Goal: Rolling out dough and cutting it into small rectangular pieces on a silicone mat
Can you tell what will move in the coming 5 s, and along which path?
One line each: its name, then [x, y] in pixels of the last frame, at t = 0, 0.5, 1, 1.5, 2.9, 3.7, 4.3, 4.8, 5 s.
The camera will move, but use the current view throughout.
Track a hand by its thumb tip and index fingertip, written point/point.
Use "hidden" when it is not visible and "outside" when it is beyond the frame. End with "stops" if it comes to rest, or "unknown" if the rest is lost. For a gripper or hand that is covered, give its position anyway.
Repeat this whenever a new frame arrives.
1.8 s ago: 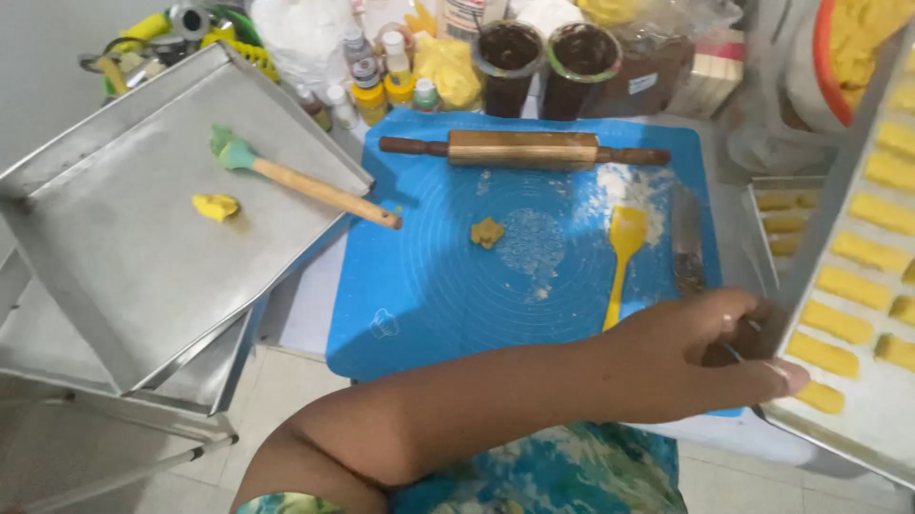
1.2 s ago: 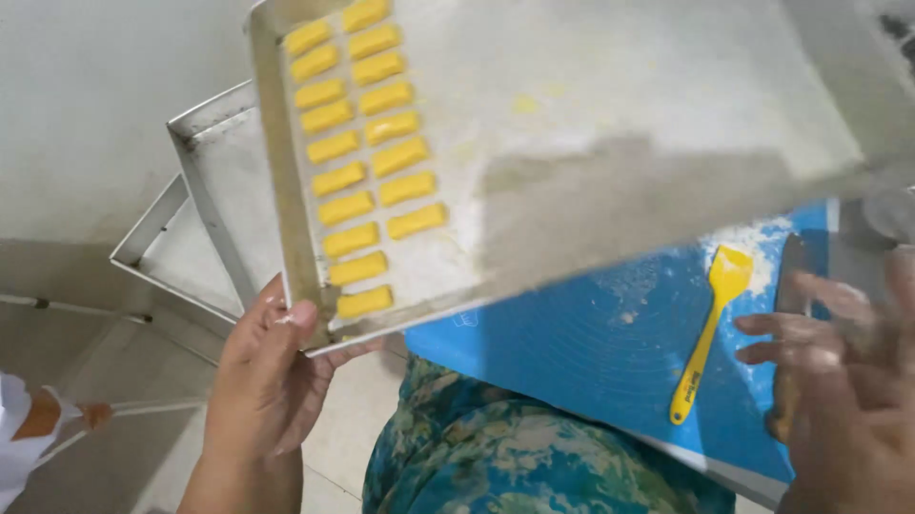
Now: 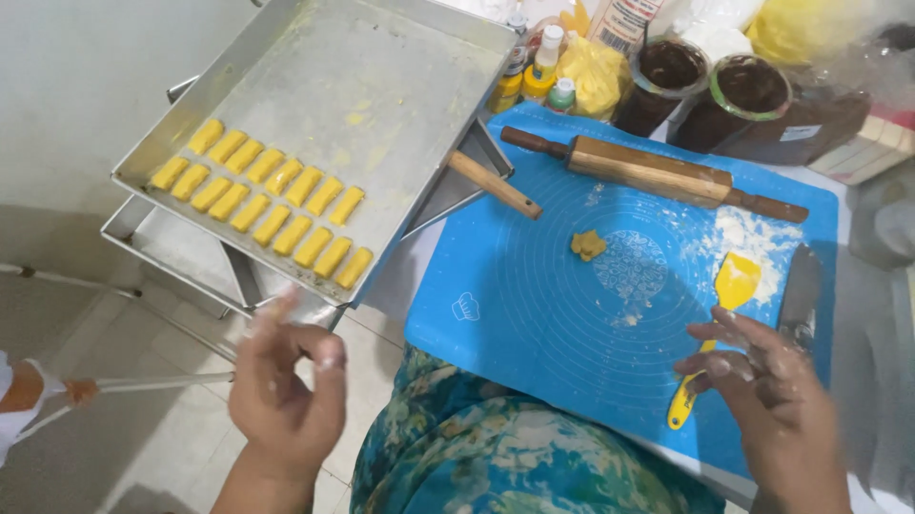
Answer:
large lump of yellow dough: hidden hidden hidden hidden outside outside [582, 230] [640, 234] [604, 245]
small scrap of yellow dough: [588, 246] [588, 246] [588, 246] [588, 246] [588, 246] [588, 246] [558, 234] hidden hidden
left hand: [338, 339]/[299, 293] [573, 266]/[569, 236] [570, 235]/[565, 208] [571, 237]/[566, 211] [571, 239]/[570, 210] [557, 230]/[560, 204] [505, 247]/[496, 203] [536, 240]/[521, 200] [572, 216]/[600, 231]
right hand: [721, 360]/[718, 312] [747, 425]/[731, 354] outside outside outside outside [567, 247]/[570, 227] [645, 222]/[643, 209] [626, 244]/[622, 216]

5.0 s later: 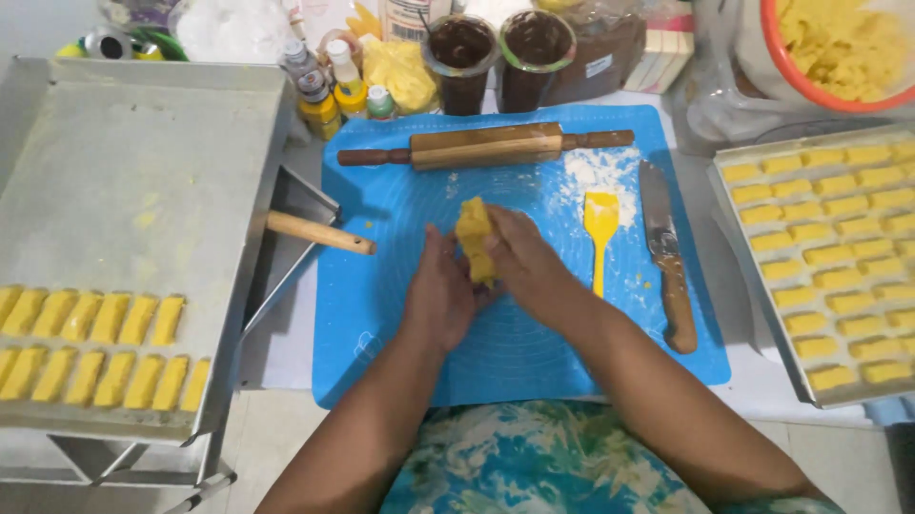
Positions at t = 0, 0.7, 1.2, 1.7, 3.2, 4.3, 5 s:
large lump of yellow dough: [476, 238] [497, 238] [512, 238] hidden [509, 254] [496, 267] [509, 254]
yellow plastic spatula: [599, 263] [599, 263] [599, 263] [599, 263] [604, 211] [630, 269] [630, 269]
left hand: [434, 224]/[473, 222] [453, 222]/[501, 234] [457, 205]/[483, 211] [432, 209]/[421, 185] [431, 211]/[427, 190] [414, 211]/[413, 190] [401, 207]/[391, 193]
right hand: [488, 235]/[480, 206] [471, 243]/[464, 237] [525, 182]/[504, 197] [469, 252]/[465, 232] [595, 245]/[594, 221] [439, 222]/[446, 186] [424, 248]/[421, 204]

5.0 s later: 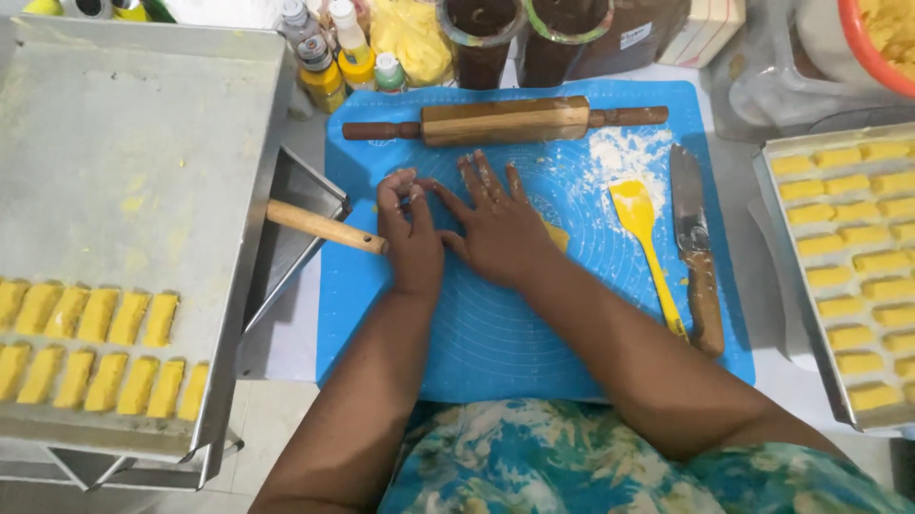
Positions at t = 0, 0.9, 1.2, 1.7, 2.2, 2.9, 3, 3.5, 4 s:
large lump of yellow dough: [526, 243] [511, 249] [511, 250] [509, 252] [513, 245] [526, 245] stops
left hand: [412, 190]/[402, 174] [416, 187]/[416, 173] stops
right hand: [436, 236]/[433, 187] [481, 206]/[475, 162] [480, 202]/[479, 168] [471, 188]/[472, 164] [542, 220]/[532, 189] [591, 237]/[591, 225] [592, 232]/[592, 226] [608, 228]/[606, 214] [607, 247]/[603, 223]

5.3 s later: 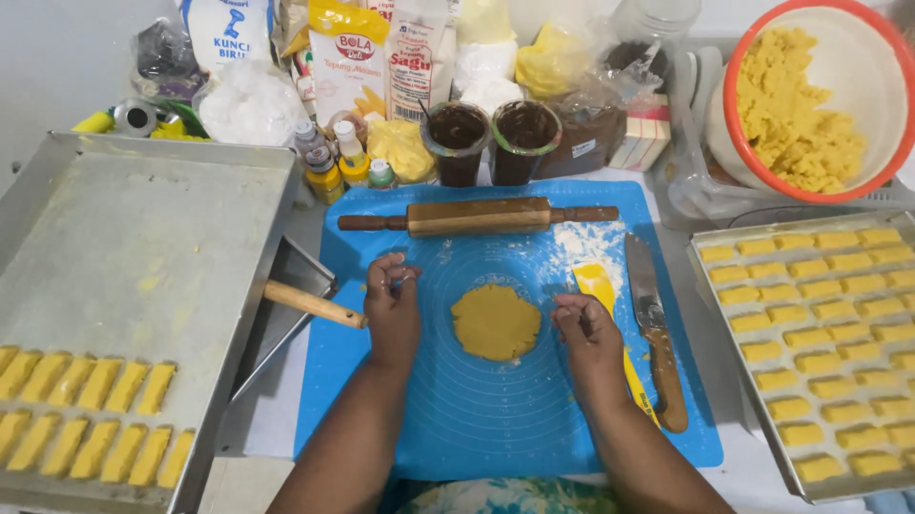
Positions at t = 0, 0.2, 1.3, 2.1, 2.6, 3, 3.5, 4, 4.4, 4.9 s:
left hand: [405, 278]/[402, 259] [411, 272]/[407, 258] [415, 271]/[412, 258] [415, 270]/[413, 257] [412, 273]/[411, 260] [405, 265]/[420, 270] [421, 264]/[425, 267] [498, 298]/[486, 313] [471, 345]/[470, 336] [377, 307]/[373, 278]
right hand: [564, 311]/[557, 300] [566, 308]/[557, 297] [568, 306]/[559, 297] [566, 306]/[556, 298] [574, 301]/[564, 292] [593, 294]/[576, 328] [581, 306]/[577, 291] [534, 279]/[551, 315] [556, 305]/[571, 333] [512, 344]/[500, 303]

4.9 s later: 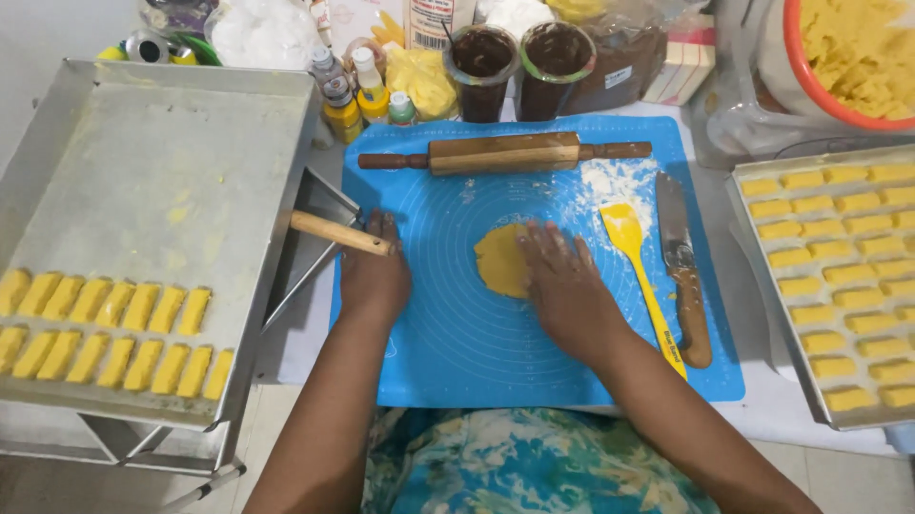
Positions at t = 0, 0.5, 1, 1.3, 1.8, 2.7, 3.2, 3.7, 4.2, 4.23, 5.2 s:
large lump of yellow dough: [509, 260] [517, 256] [534, 258] [550, 253] [542, 246] stops
left hand: [394, 246]/[389, 218] [390, 239]/[397, 231] [517, 234]/[524, 210] [543, 252]/[548, 218] [657, 273]/[632, 220] [674, 330]/[647, 256] [690, 364]/[665, 285] [687, 359]/[672, 281] [542, 213]/[532, 212] [537, 213]/[533, 206] [538, 268]/[517, 182]
right hand: [529, 281]/[518, 240] [493, 312]/[499, 256] [557, 257]/[579, 212] [546, 274]/[559, 219] [614, 266]/[619, 218] [558, 270]/[562, 220] [561, 276]/[567, 225] [566, 294]/[568, 261] [578, 279]/[579, 270] [583, 274]/[574, 262] [496, 292]/[472, 227]

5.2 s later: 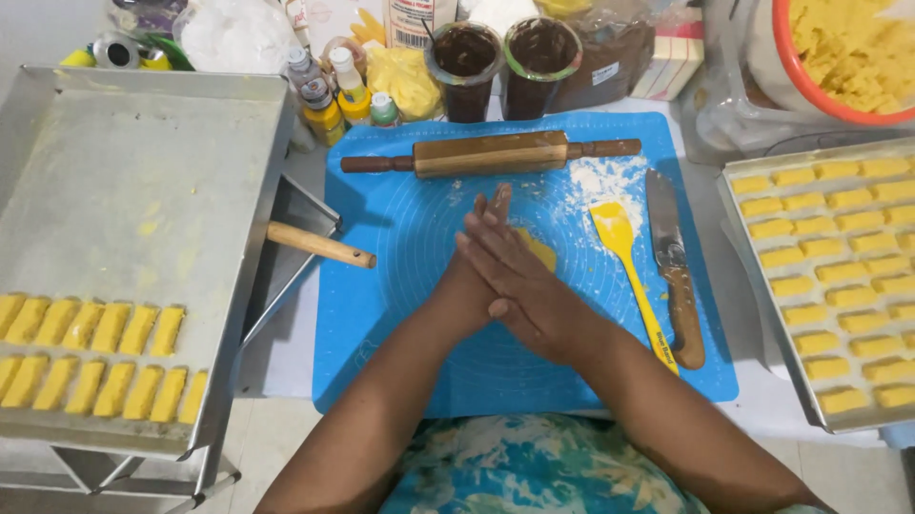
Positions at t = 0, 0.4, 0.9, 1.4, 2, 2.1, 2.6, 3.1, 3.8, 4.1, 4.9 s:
left hand: [527, 275]/[504, 188] [482, 227]/[508, 218] [517, 252]/[511, 240] [494, 254]/[508, 234] [463, 222]/[483, 222] [484, 235]/[486, 246] [550, 265]/[551, 230] [485, 225]/[487, 208] [515, 234]/[559, 195] [542, 294]/[570, 249] [450, 230]/[436, 237]
right hand: [484, 306]/[457, 238] [638, 204]/[549, 165] [607, 213]/[536, 189] [521, 260]/[507, 212] [544, 244]/[513, 228] [542, 243]/[523, 227] [512, 285]/[497, 267] [517, 284]/[485, 257] [482, 281]/[444, 226] [575, 207]/[573, 160] [641, 240]/[638, 228]

